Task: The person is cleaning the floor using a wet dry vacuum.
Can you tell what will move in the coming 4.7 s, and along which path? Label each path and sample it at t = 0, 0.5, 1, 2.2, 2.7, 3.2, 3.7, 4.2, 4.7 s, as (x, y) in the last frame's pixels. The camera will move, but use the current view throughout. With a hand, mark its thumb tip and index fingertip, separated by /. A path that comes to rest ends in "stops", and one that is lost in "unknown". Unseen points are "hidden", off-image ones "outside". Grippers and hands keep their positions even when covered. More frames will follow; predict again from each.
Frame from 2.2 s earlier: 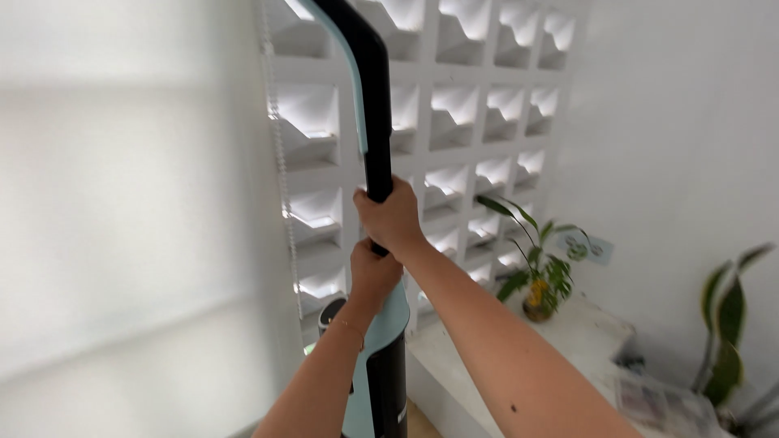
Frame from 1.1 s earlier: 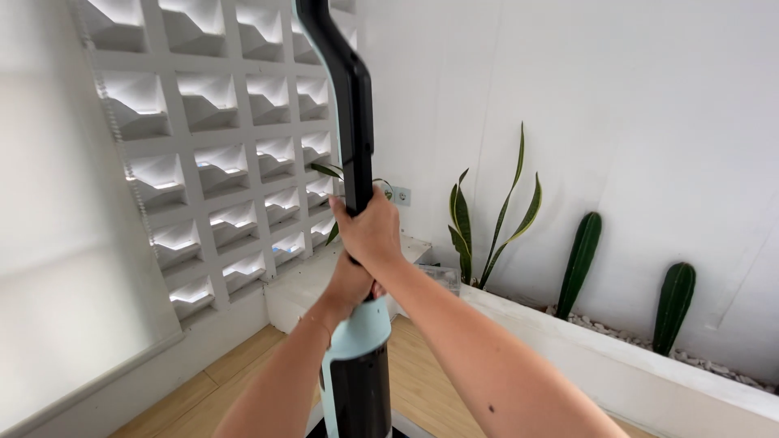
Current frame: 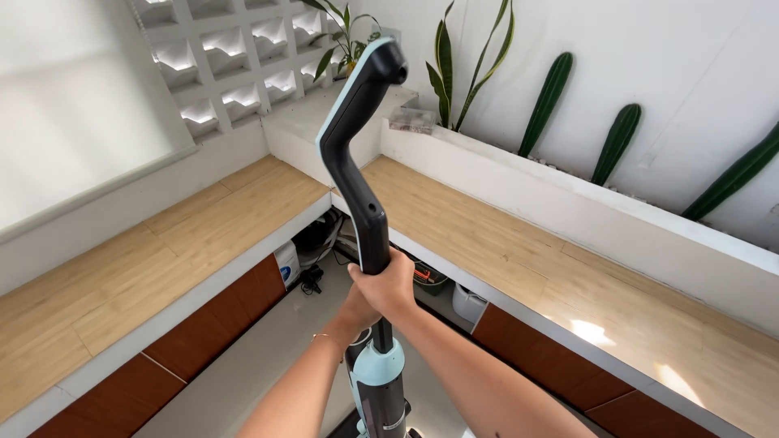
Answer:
light blue and black wet dry vacuum: (379, 365) (389, 386) (396, 387) outside outside outside outside (350, 432) (327, 381)
left hand: (405, 293)/(401, 279) (405, 344)/(400, 330) (404, 342)/(406, 331) (459, 425)/(460, 402) outside outside outside outside (356, 426)/outside
right hand: (354, 267)/(372, 266) (365, 314)/(382, 318) (375, 309)/(393, 306) (409, 402)/(422, 382) outside outside outside outside outside

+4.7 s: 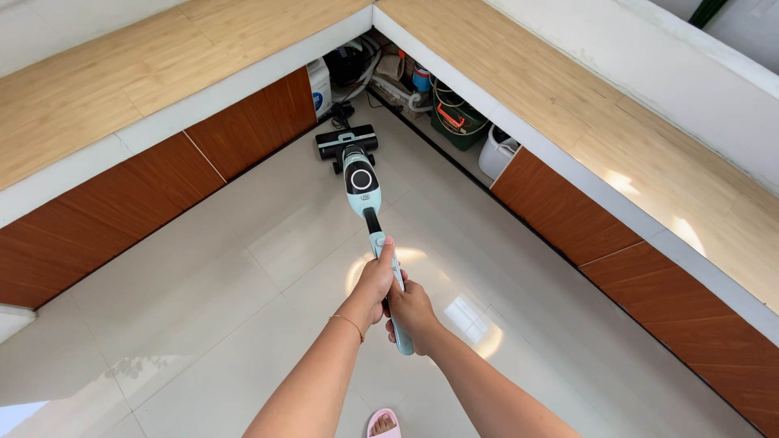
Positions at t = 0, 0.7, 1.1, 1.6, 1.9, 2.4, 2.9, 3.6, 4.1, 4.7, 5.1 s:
light blue and black wet dry vacuum: (364, 195) (392, 285) (420, 396) outside outside outside outside (343, 430) (272, 301) (254, 238) (270, 270)
left hand: (386, 239)/(402, 272) (429, 339)/(444, 371) outside outside outside outside outside outside (335, 341)/(366, 355) (305, 284)/(332, 297) (326, 313)/(354, 326)
right hand: (389, 274)/(388, 301) (433, 388)/(431, 414) outside outside outside outside outside outside (329, 401)/(342, 393) (312, 326)/(320, 326) (329, 355)/(334, 361)

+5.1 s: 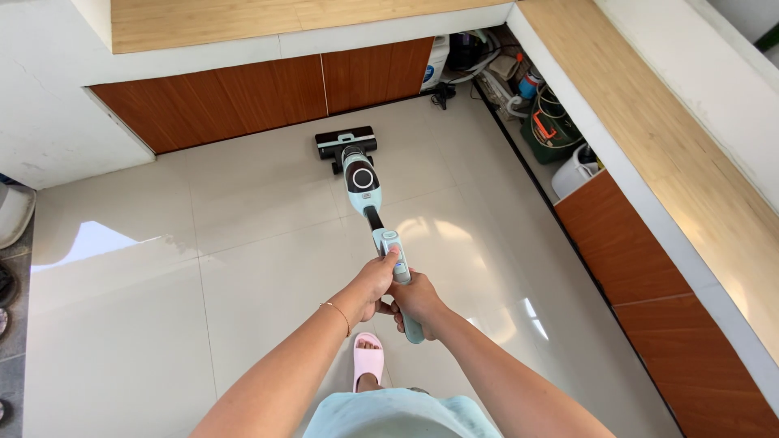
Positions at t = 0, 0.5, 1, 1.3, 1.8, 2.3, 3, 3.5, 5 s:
light blue and black wet dry vacuum: (364, 192) (403, 310) outside outside outside outside (427, 268) (470, 174) (391, 359)
left hand: (394, 246)/(410, 270) (444, 382)/(458, 403) outside outside outside outside (428, 352)/(415, 350) (466, 248)/(455, 248) outside
right hand: (385, 280)/(385, 288) (432, 430)/(436, 433) outside outside outside outside (395, 352)/(392, 365) (439, 247)/(438, 254) outside

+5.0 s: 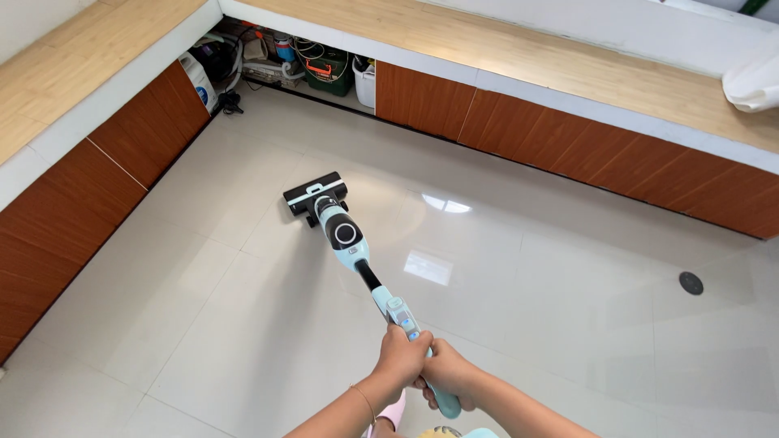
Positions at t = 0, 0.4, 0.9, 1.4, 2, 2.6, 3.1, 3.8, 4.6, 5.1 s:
light blue and black wet dry vacuum: (349, 248) (366, 336) (340, 411) (365, 303) (381, 176) (382, 145) (384, 177) (330, 305) outside outside
left hand: (428, 335)/(411, 336) outside outside (401, 398)/(381, 403) (396, 248)/(381, 254) (387, 213)/(374, 214) (401, 257)/(387, 259) (360, 408)/(344, 412) outside outside
right hand: (408, 363)/(417, 356) outside outside (352, 414)/(348, 431) (367, 254)/(360, 260) (364, 221)/(359, 229) unknown

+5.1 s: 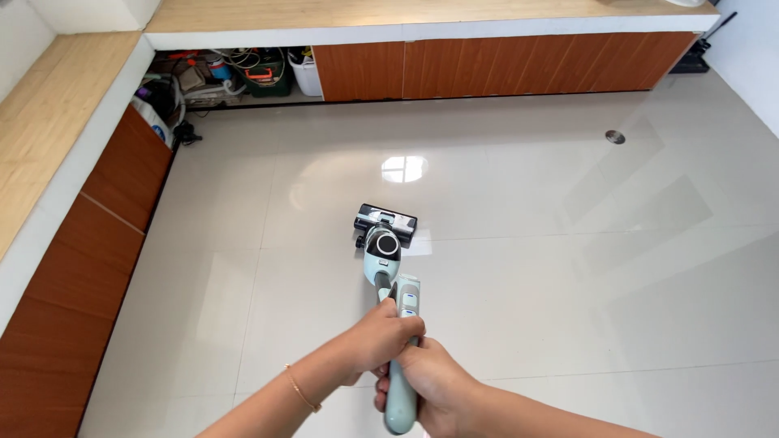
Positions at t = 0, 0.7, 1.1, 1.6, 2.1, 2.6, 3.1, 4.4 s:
light blue and black wet dry vacuum: (382, 260) (417, 150) (413, 111) (409, 99) (420, 132) (438, 200) (434, 306) (480, 223)
left hand: (420, 327)/(411, 338) (456, 205)/(445, 210) (445, 160)/(435, 167) (437, 149)/(427, 156) (460, 189)/(449, 194) (491, 264)/(476, 267) (493, 389)/(478, 388) (526, 288)/(513, 291)
right hand: (385, 343)/(381, 351) (438, 223)/(436, 228) (430, 173)/(429, 177) (422, 163)/(421, 167) (447, 202)/(445, 208) (472, 279)/(471, 288) (466, 414)/(463, 424) (501, 302)/(495, 311)

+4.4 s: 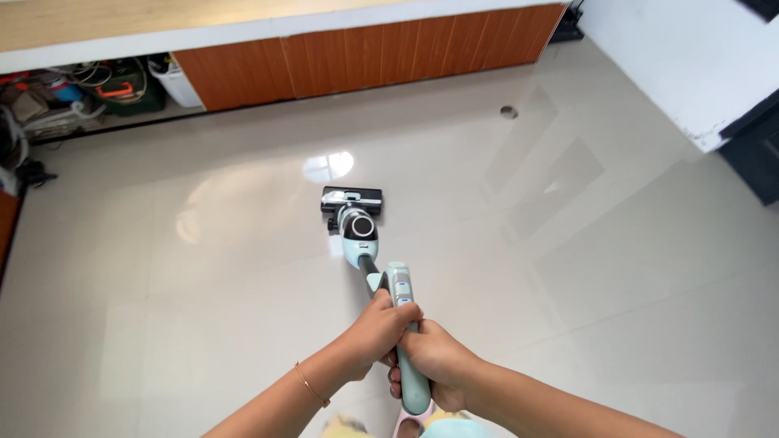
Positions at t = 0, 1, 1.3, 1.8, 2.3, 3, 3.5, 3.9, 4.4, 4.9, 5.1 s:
light blue and black wet dry vacuum: (360, 242) (361, 109) (363, 119) (379, 165) (413, 257) (476, 319) (501, 332) (486, 299) (450, 229) (411, 153) (401, 125)
left hand: (419, 308)/(409, 311) (402, 165)/(391, 171) (408, 176)/(395, 182) (449, 222)/(432, 229) (498, 318)/(478, 327) (607, 378)/(580, 396) (609, 406)/(570, 425) (572, 397)/(541, 400) (512, 299)/(495, 307) (453, 207)/(442, 212) (435, 176)/(429, 181)
right hand: (394, 330)/(389, 341) (389, 177)/(387, 183) (397, 187)/(394, 193) (439, 242)/(435, 248) (472, 347)/(474, 366) (589, 406)/outside unknown

